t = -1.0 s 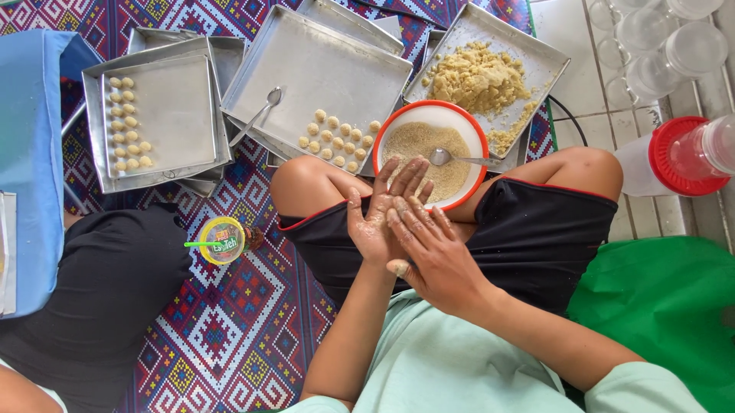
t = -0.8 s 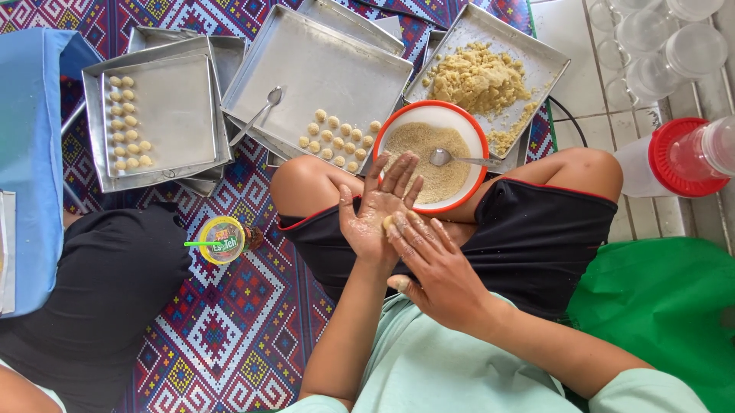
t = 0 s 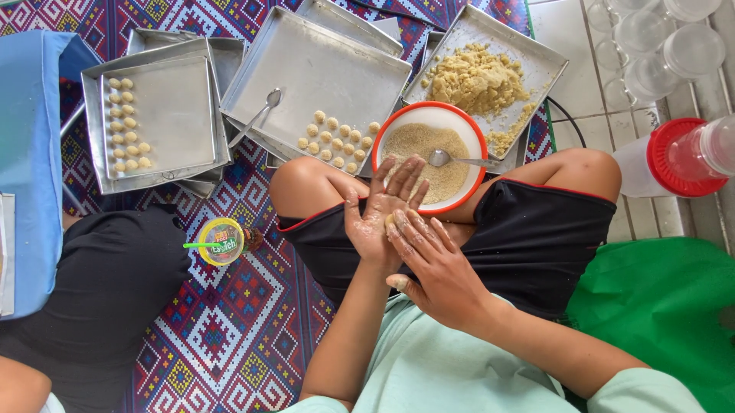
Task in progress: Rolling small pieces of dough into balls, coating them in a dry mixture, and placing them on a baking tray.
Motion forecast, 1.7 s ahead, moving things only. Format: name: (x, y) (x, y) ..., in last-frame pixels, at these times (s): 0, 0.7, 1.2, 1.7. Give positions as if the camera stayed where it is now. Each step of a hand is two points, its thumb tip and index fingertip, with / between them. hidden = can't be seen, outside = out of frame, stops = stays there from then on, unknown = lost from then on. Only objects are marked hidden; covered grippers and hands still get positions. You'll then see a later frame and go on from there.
right hand: (380, 280)/(383, 224) (385, 272)/(391, 219) (422, 228)/(415, 194) (402, 222)/(394, 206)

